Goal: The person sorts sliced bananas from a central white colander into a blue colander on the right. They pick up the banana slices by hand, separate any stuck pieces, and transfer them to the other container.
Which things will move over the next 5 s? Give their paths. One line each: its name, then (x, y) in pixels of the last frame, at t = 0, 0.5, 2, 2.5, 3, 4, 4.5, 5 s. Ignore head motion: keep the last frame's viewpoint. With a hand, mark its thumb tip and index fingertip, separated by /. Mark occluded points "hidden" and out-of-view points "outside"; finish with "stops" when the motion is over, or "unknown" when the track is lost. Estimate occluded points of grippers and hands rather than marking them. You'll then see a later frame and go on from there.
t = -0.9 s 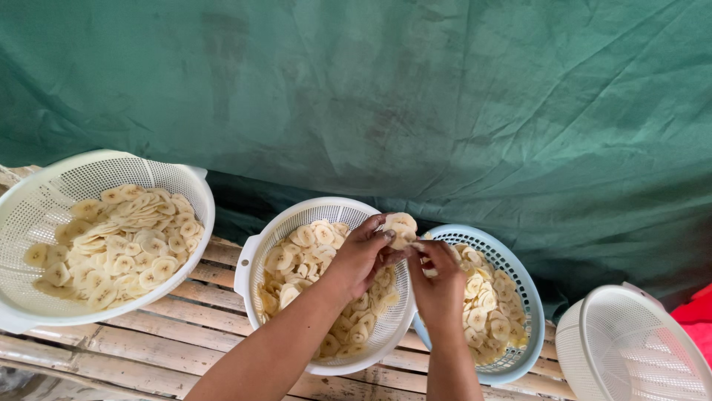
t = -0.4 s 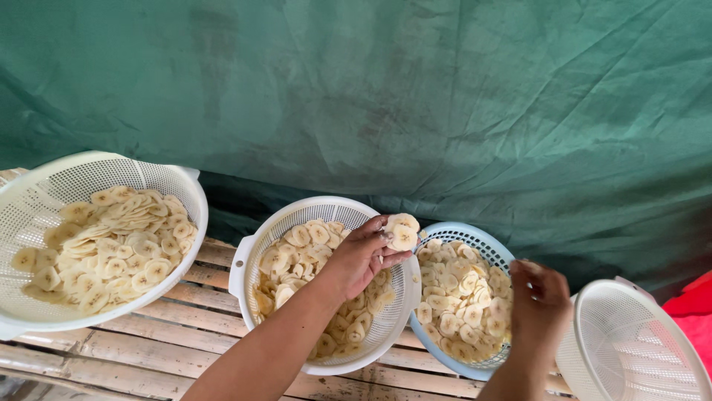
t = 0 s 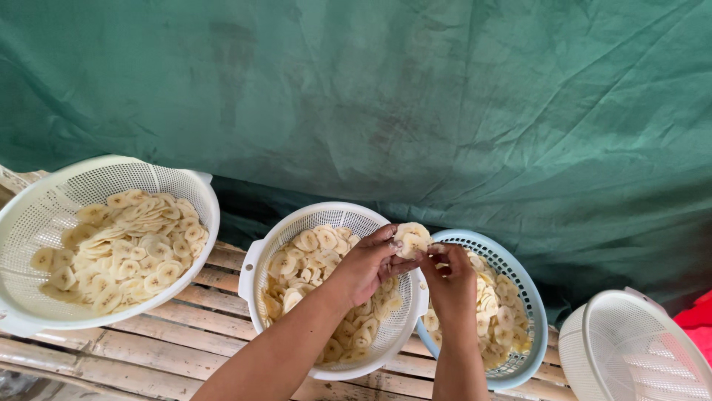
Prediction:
clump of banana slices: hidden hidden hidden hidden hidden (337, 239) (406, 249) (408, 238)
left hand: (398, 244)/(414, 231) (405, 242)/(416, 229) (294, 267)/(310, 255) (288, 275)/(294, 267) (291, 291)/(293, 291) (335, 229)/(346, 228) (405, 254)/(411, 237) (394, 256)/(410, 221)
right hand: (418, 254)/(428, 251) (495, 297)/(499, 285) (499, 287)/(497, 279) (502, 286)/(502, 279) (502, 286)/(501, 279) (436, 279)/(437, 269) (434, 243)/(433, 239) (520, 276)/(530, 265)

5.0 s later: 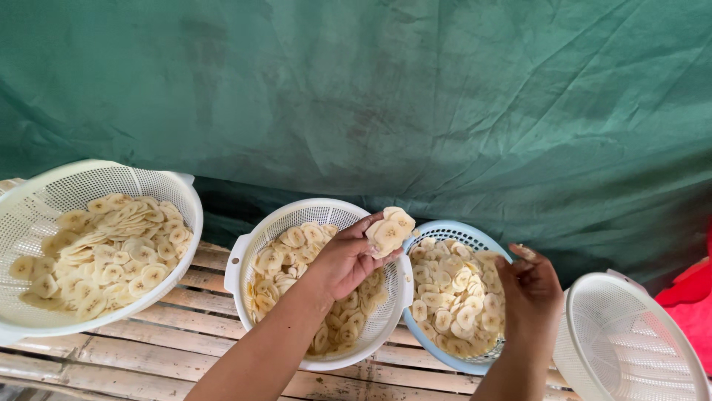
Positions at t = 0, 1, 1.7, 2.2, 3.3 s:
clump of banana slices: (389, 231) (397, 240) (393, 242) (392, 239) (398, 260)
left hand: (376, 250)/(391, 214) (383, 257)/(396, 226) (380, 257)/(391, 231) (383, 245)/(394, 227) (390, 251)/(397, 246)
right hand: (500, 262)/(509, 250) (454, 254)/(462, 247) (397, 253)/(404, 244) (488, 260)/(494, 252) (437, 269)/(449, 255)

